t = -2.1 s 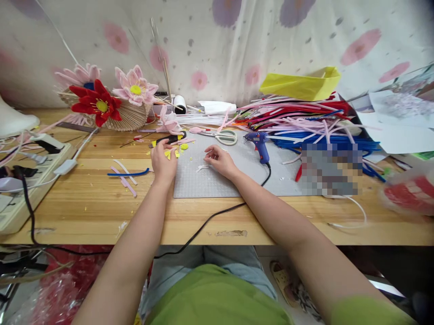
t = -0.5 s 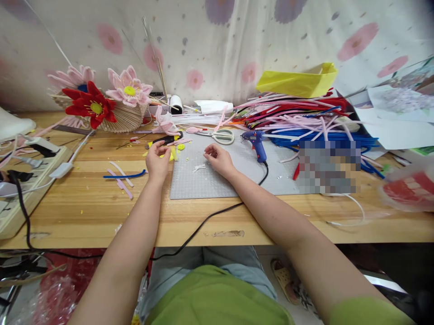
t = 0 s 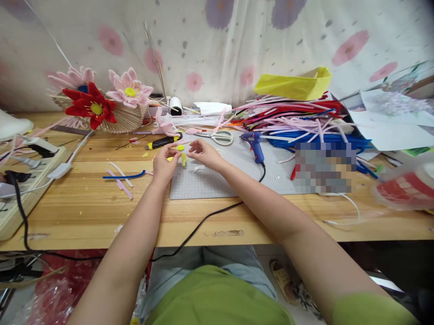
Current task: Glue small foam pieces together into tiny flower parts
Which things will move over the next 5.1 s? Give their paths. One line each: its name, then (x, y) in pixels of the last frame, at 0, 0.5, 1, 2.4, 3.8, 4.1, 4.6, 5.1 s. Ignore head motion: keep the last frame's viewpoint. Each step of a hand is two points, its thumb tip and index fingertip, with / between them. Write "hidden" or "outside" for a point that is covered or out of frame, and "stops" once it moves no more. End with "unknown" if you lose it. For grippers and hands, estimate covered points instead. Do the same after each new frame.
yellow foam strip: (182, 158) (181, 157) hidden (191, 166) (193, 160) (193, 159) (190, 158) (189, 158)
left hand: (180, 154)/(177, 145) (176, 151)/(172, 144) (169, 158)/(167, 144) (191, 160)/(174, 138) (195, 156)/(192, 156) (195, 159)/(191, 156) (194, 161)/(189, 156) (192, 163)/(189, 156)
right hand: (187, 155)/(190, 147) (185, 155)/(187, 148) (185, 157)/(187, 149) (190, 165)/(193, 156) (193, 154)/(198, 147) (194, 152)/(200, 147) (189, 163)/(194, 148) (192, 158)/(195, 149)

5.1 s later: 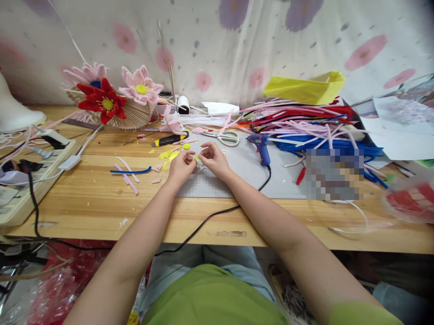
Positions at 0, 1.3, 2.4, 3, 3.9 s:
white-handled scissors: (224, 138) (224, 138) (222, 135) (209, 145) (203, 150)
yellow foam strip: (195, 157) (189, 155) (176, 149) stops
left hand: (197, 161)/(195, 155) (190, 156)/(189, 155) (176, 149)/(177, 148) stops
right hand: (198, 157)/(201, 148) (217, 142)/(217, 139) (226, 139)/(226, 140) (214, 152)/(219, 143) (208, 157)/(213, 149)

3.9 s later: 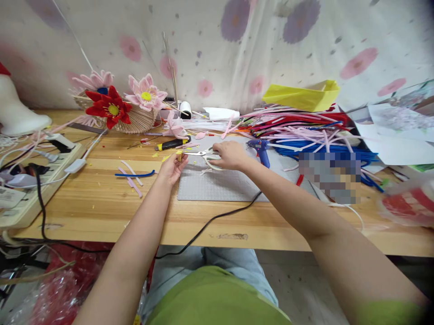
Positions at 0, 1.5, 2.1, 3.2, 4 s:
white-handled scissors: (205, 154) (195, 143) (202, 141) (219, 127) (222, 139)
yellow foam strip: (180, 153) (160, 148) hidden hidden hidden
left hand: (181, 155)/(180, 153) (162, 149)/(165, 156) (206, 165)/(198, 150) (180, 151)/(172, 144) (211, 160)/(214, 139)
right hand: (210, 161)/(215, 153) (199, 150)/(201, 140) (200, 148)/(211, 151) (220, 136)/(226, 134) (229, 141)/(221, 136)

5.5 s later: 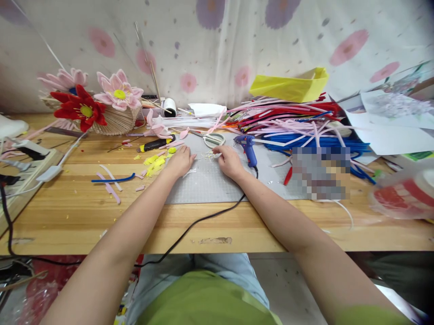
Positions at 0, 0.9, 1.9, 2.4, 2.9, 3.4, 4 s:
left hand: (195, 155)/(191, 151) (184, 167)/(186, 160) (188, 152)/(187, 143) (180, 155)/(183, 147) (166, 160)/(171, 162) (174, 171)/(173, 153) (184, 162)/(181, 164)
right hand: (222, 158)/(211, 152) (223, 158)/(213, 152) (223, 159)/(213, 153) (223, 158)/(213, 154) (224, 156)/(215, 154) (205, 161)/(200, 160) (191, 167)/(191, 168)

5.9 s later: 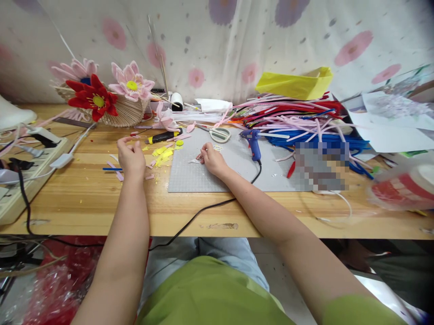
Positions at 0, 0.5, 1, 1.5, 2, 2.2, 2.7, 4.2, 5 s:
blue hot glue gun: (252, 140) (252, 140) (252, 140) (252, 140) (252, 140) (252, 140) (257, 132) (214, 155) (216, 154)
left hand: (140, 142)/(133, 138) (200, 158)/(197, 142) (189, 153)/(181, 144) (183, 152)/(174, 146) (189, 158)/(181, 148) stops
right hand: (201, 151)/(200, 152) (201, 152)/(199, 152) (201, 152)/(199, 153) (203, 155)/(196, 151) (222, 146)/(224, 146) (250, 156)/(258, 163) (247, 134)/(250, 136) (209, 162)/(209, 159) (211, 161)/(210, 158)

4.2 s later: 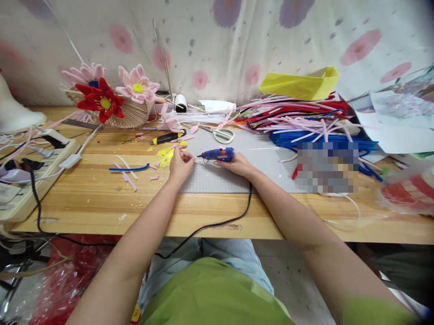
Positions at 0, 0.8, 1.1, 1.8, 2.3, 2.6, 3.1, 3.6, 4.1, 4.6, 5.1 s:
blue hot glue gun: (218, 155) (220, 155) (238, 143) (255, 141) stops
thin white stem piece: (195, 159) (195, 160) (188, 158) (165, 150) (171, 151) (169, 151) (173, 151) (176, 151) (199, 162) stops
tiny yellow foam piece: hidden hidden hidden hidden hidden (185, 148) (188, 148) (192, 148) (208, 159) (202, 161) (201, 163)
left hand: (194, 159)/(187, 148) (194, 157)/(186, 147) (189, 153)/(179, 144) (163, 145)/(152, 144) (169, 147)/(159, 145) (168, 147)/(159, 145) (172, 146)/(162, 145) (176, 147)/(166, 144) (199, 164)/(195, 153) stops
right hand: (214, 163)/(213, 159) (215, 162)/(214, 158) (229, 149)/(232, 150) (253, 152)/(263, 150) (189, 148)/(187, 149) (186, 148)/(185, 146) (189, 147)/(189, 148) (193, 146)/(193, 146) (209, 158)/(208, 152) (203, 164)/(203, 156) (202, 165)/(202, 156)

